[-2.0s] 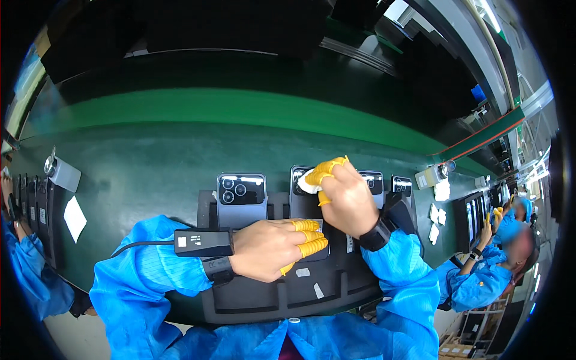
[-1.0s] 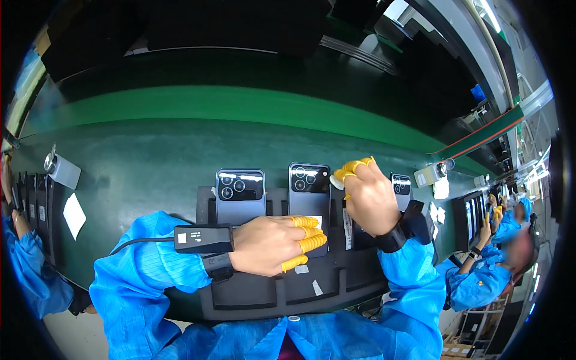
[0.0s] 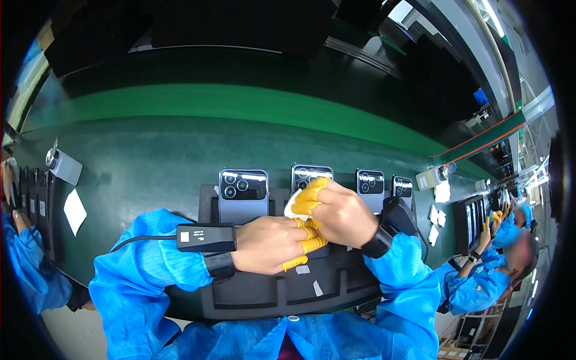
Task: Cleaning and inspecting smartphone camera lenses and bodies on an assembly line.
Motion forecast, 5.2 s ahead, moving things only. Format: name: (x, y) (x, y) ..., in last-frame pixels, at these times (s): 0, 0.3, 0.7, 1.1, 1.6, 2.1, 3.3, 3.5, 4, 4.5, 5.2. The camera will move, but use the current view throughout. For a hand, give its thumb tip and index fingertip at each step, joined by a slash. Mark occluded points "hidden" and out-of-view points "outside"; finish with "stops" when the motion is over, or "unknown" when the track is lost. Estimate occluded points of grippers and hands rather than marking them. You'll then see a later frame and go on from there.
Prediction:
small white cleaning wipe: (294, 206) (301, 187) (300, 179) (308, 167) (322, 175) (309, 164) (341, 179) (331, 170) (311, 192) (312, 167) (307, 197)
left hand: (300, 262)/(319, 242) (304, 261)/(326, 241) (305, 261)/(328, 240) (303, 261)/(327, 241) (303, 261)/(325, 239) (304, 260)/(326, 240) (300, 259)/(323, 240) (302, 259)/(322, 240) (297, 258)/(320, 239) (299, 256)/(324, 236) (248, 260)/(278, 241)
right hand: (319, 215)/(315, 211) (327, 199)/(319, 195) (316, 194)/(308, 182) (326, 175)/(319, 169) (341, 186)/(333, 178) (327, 178)/(319, 169) (352, 194)/(346, 188) (349, 181)/(343, 176) (324, 217)/(320, 204) (332, 181)/(324, 175) (330, 207)/(318, 200)

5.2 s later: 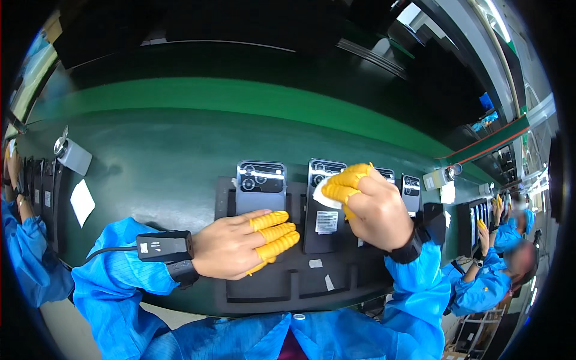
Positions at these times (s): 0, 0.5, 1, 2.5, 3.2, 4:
small white cleaning wipe: (325, 193) (274, 184) (285, 190) (285, 156) (253, 168) (290, 200)
left hand: (264, 257)/(295, 237) (250, 262)/(288, 235) (253, 264)/(289, 237) (261, 259)/(291, 235) stops
right hand: (347, 203)/(335, 196) (287, 205)/(285, 197) (300, 215)/(297, 206) (303, 164)/(289, 158) (274, 176)/(266, 168) (302, 215)/(299, 210)

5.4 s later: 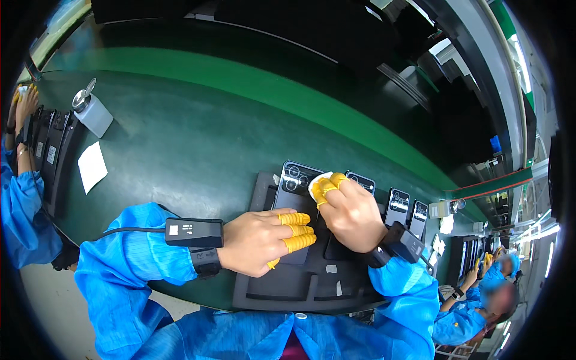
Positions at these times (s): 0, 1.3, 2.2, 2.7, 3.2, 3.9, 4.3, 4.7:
small white cleaning wipe: (319, 185) (335, 193) (304, 201) (319, 172) (307, 168) (313, 172) (300, 199) (348, 209)
right hand: (324, 211)/(325, 205) (347, 209)/(341, 199) (327, 209)/(311, 199) (338, 186)/(324, 172) (323, 183)/(319, 175) (326, 190)/(322, 186) (315, 221)/(309, 206) (363, 225)/(360, 220)

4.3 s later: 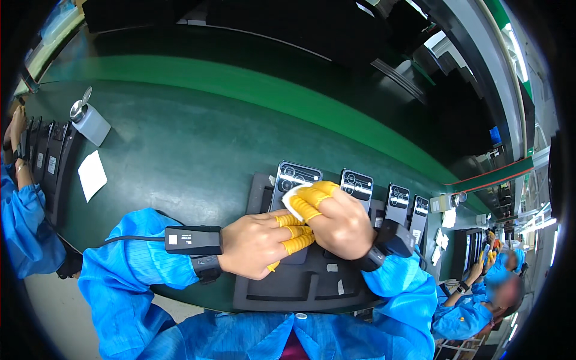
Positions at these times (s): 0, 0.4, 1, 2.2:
small white cleaning wipe: (294, 200) (344, 207) (406, 241) (434, 225)
left hand: (272, 257)/(306, 240) (272, 255)/(311, 238) (260, 245)/(305, 234) (222, 215)/(248, 203)
right hand: (311, 221)/(305, 206) (361, 222)/(357, 217) (411, 254)/(410, 245) (399, 234)/(402, 232)

